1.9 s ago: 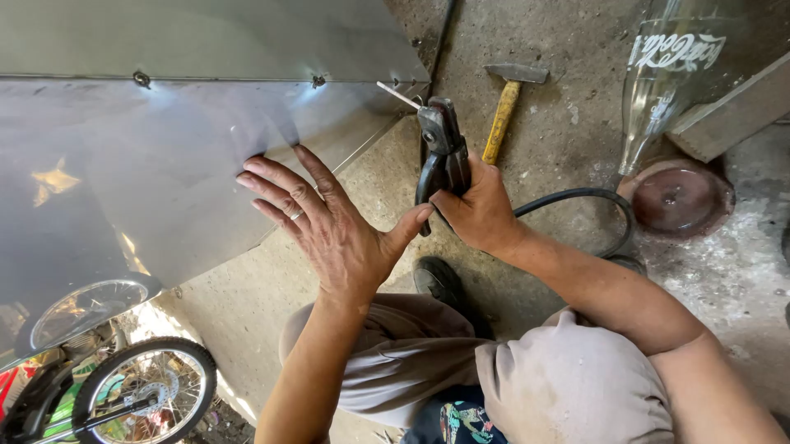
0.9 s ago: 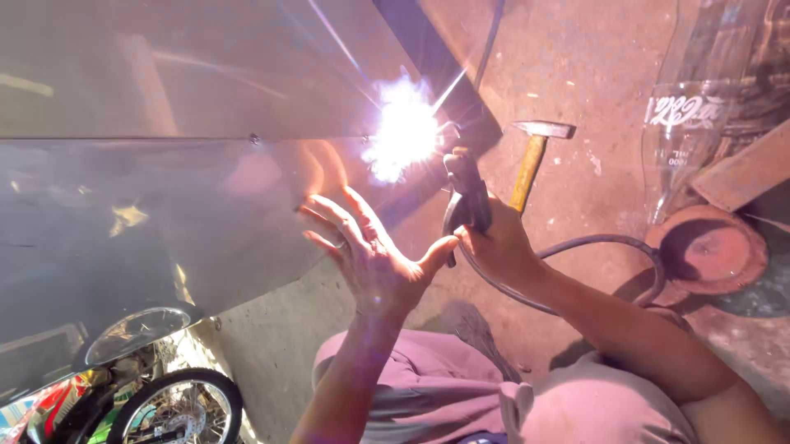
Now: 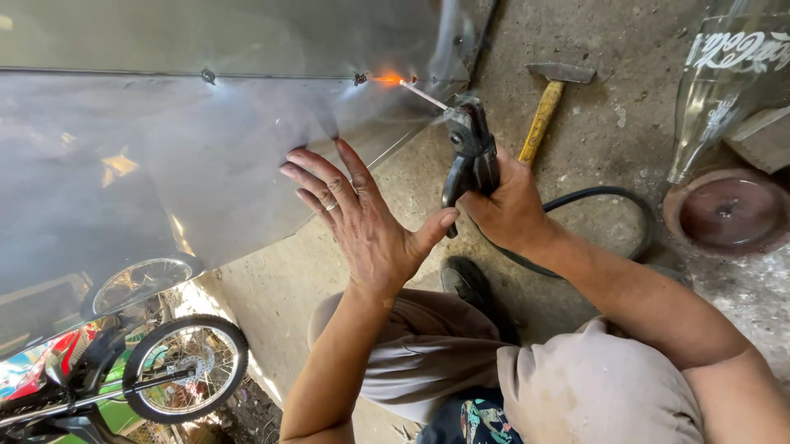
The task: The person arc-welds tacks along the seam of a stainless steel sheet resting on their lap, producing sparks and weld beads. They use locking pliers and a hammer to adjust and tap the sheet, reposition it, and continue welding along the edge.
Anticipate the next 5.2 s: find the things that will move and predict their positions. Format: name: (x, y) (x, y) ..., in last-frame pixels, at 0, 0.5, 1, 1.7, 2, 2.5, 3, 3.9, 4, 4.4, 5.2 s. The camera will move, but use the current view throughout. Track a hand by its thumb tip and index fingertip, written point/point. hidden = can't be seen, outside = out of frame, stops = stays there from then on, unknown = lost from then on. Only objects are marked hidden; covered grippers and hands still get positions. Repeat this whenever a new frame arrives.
black welding electrode holder with rod: (473, 150) (465, 152) (467, 153) (455, 139) (450, 139) (445, 142) (447, 136) (419, 135) (419, 133) (434, 183) (369, 315)
hammer with yellow handle: (544, 111) (544, 111) (544, 111) (544, 111) (544, 111) (544, 111) (544, 111) (544, 111) (544, 111) (544, 111) (614, 69)
left hand: (457, 211)/(336, 140) (455, 214)/(336, 144) (454, 210)/(337, 143) (439, 224)/(291, 155) (437, 227)/(294, 159) (435, 226)/(291, 159) (431, 242)/(263, 169) (410, 238)/(263, 168) (409, 234)/(258, 163) (437, 241)/(402, 226) (357, 343)/(345, 350)
right hand: (462, 189)/(466, 174) (451, 186)/(461, 170) (460, 185)/(459, 157) (442, 185)/(444, 165) (441, 185)/(440, 166) (441, 184)/(437, 188) (441, 182)/(439, 161) (422, 189)/(412, 175) (420, 181)/(410, 167) (422, 226)/(428, 194) (590, 64)/(602, 71)

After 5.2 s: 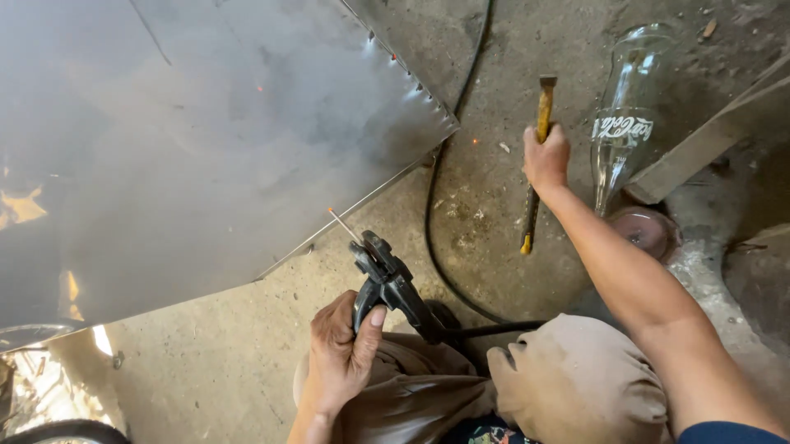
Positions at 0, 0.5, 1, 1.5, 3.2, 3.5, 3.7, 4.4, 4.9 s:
black welding electrode holder with rod: (393, 284) (381, 294) (386, 301) (393, 291) (382, 301) (376, 294) (371, 285) (389, 268) (386, 264)
hammer with yellow handle: (542, 136) (457, 123) (470, 134) (468, 139) hidden hidden (462, 103) (476, 105) (493, 130)
left hand: (382, 309)/(365, 324) (372, 323)/(356, 334) (377, 329)/(361, 337) (385, 319)/(364, 332) (377, 322)/(367, 318) (371, 316)/(361, 317) (363, 312)/(353, 320) (384, 289)/(382, 291) (386, 282)/(383, 286)
right hand: (528, 129)/(535, 136) (432, 112)/(441, 105) (449, 120)/(458, 113) (463, 139)/(467, 132) unknown

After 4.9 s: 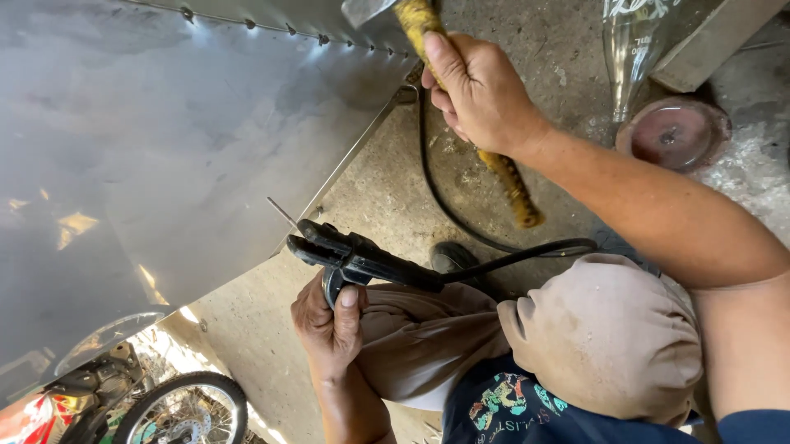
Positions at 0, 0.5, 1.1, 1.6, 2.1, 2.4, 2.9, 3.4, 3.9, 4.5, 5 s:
black welding electrode holder with rod: (352, 258) (355, 253) (375, 246) (420, 51) (350, 75) (303, 91) (360, 129) (345, 113) (364, 64) (354, 63) (353, 82)
hammer with yellow handle: (447, 72) (475, 90) (491, 135) (467, 190) stops
left hand: (351, 281)/(357, 279) (352, 278)/(358, 284) (370, 276)/(352, 294) (278, 158)/(231, 154) (38, 105)/(16, 45) (75, 131)/(55, 65) (316, 255)/(196, 197) (311, 243)/(303, 188) (213, 175)/(162, 116) (24, 70)/outside outside
right hand: (434, 48)/(432, 90) (465, 68)/(466, 107) (458, 130)/(460, 102) (414, 153)/(414, 108) unknown

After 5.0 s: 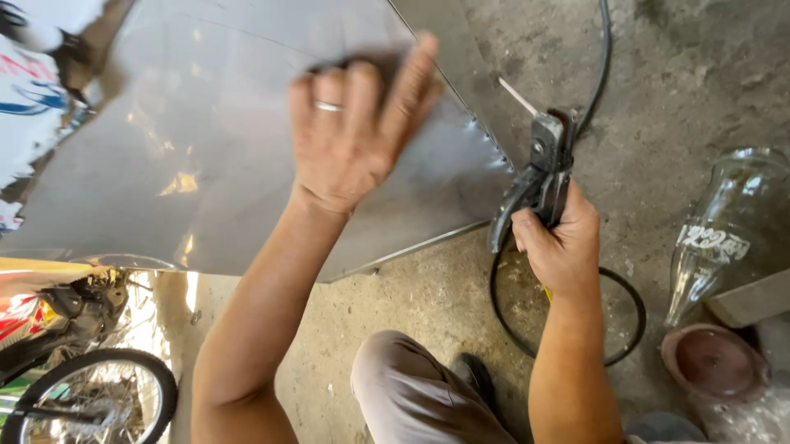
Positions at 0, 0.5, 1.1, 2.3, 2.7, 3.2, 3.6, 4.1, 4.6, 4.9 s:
black welding electrode holder with rod: (546, 173) (542, 168) (411, 305) (422, 330) (425, 333) (431, 337) (430, 331) (451, 308) (551, 198) (554, 175)
hammer with yellow handle: (547, 292) (547, 292) (547, 292) (552, 188) (522, 141) (517, 104) (618, 61) (615, 261) (614, 267) (614, 271)
left hand: (401, 85)/(420, 42) (363, 48)/outside (402, 325)/(405, 329) (402, 348)/(390, 345) (404, 354)/(391, 352) (412, 359)/(396, 356) (410, 352)/(403, 353) (441, 329)/(430, 336) (535, 240)/(503, 253) (510, 234)/(486, 225)
right hand: (519, 201)/(524, 196) (514, 204)/(521, 193) (582, 242)/(603, 248) (513, 168)/(509, 163) (483, 147)/(497, 134) (486, 119)/(502, 102) (548, 67)/(563, 54) (602, 232)/(624, 232) (533, 245)/(537, 206) (529, 218)/(535, 207)

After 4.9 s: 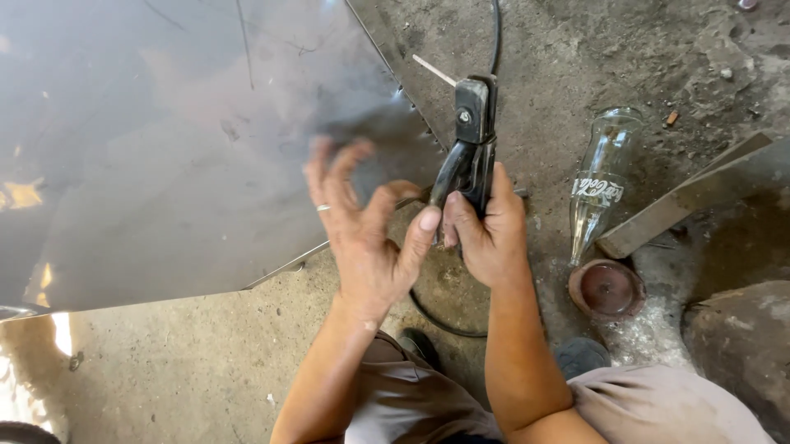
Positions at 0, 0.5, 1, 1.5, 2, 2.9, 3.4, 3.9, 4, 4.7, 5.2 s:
black welding electrode holder with rod: (472, 146) (447, 153) (442, 151) (438, 153) (438, 147) (438, 146) (441, 148) (425, 127) (423, 127) (423, 127) (408, 70)
left hand: (441, 211)/(414, 205) (411, 201)/(411, 204) (412, 207)/(410, 227) (411, 203)/(411, 223) (410, 201)/(411, 222) (411, 197)/(418, 215) (402, 191)/(418, 208) (388, 190)/(397, 207) (388, 188)/(396, 205) (386, 185)/(405, 209) (359, 161)/(373, 171)
right hand: (453, 192)/(458, 180) (426, 194)/(433, 191) (422, 194)/(428, 191) (420, 192)/(425, 184) (421, 188)/(427, 186) (420, 185)/(425, 184) (419, 184)/(425, 177) (409, 169)/(421, 169) (409, 169)/(421, 171) (408, 171)/(419, 170) (388, 132)/(403, 129)

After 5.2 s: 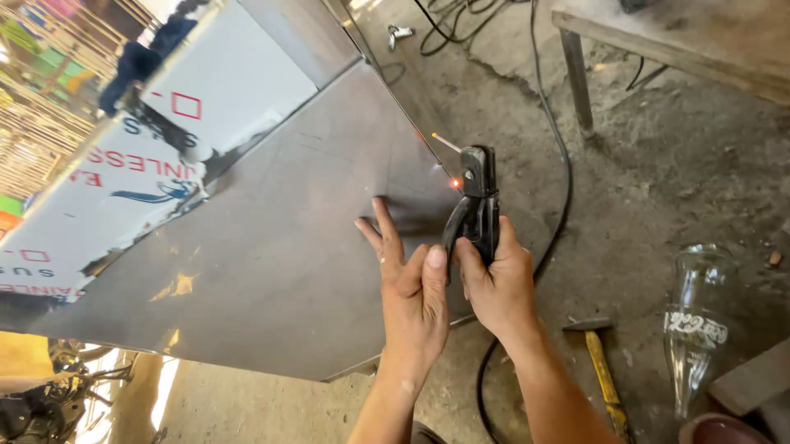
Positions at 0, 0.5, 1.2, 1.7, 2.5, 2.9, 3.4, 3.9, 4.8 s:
black welding electrode holder with rod: (478, 201) (476, 201) (479, 208) (473, 203) (472, 201) (471, 198) (472, 198) (467, 175) (462, 174)
left hand: (438, 253)/(448, 264) (440, 253)/(447, 271) (442, 258)/(447, 275) (438, 252)/(443, 280) (436, 250)/(448, 266) (435, 247)/(446, 267) (436, 247)/(449, 268) (424, 236)/(434, 247) (425, 235)/(439, 247)
right hand: (461, 241)/(472, 240) (464, 241)/(474, 244) (468, 250)/(475, 256) (463, 245)/(470, 250) (461, 242)/(466, 247) (459, 240)/(466, 246) (462, 239)/(467, 244) (455, 221)/(465, 227) (453, 221)/(462, 226)

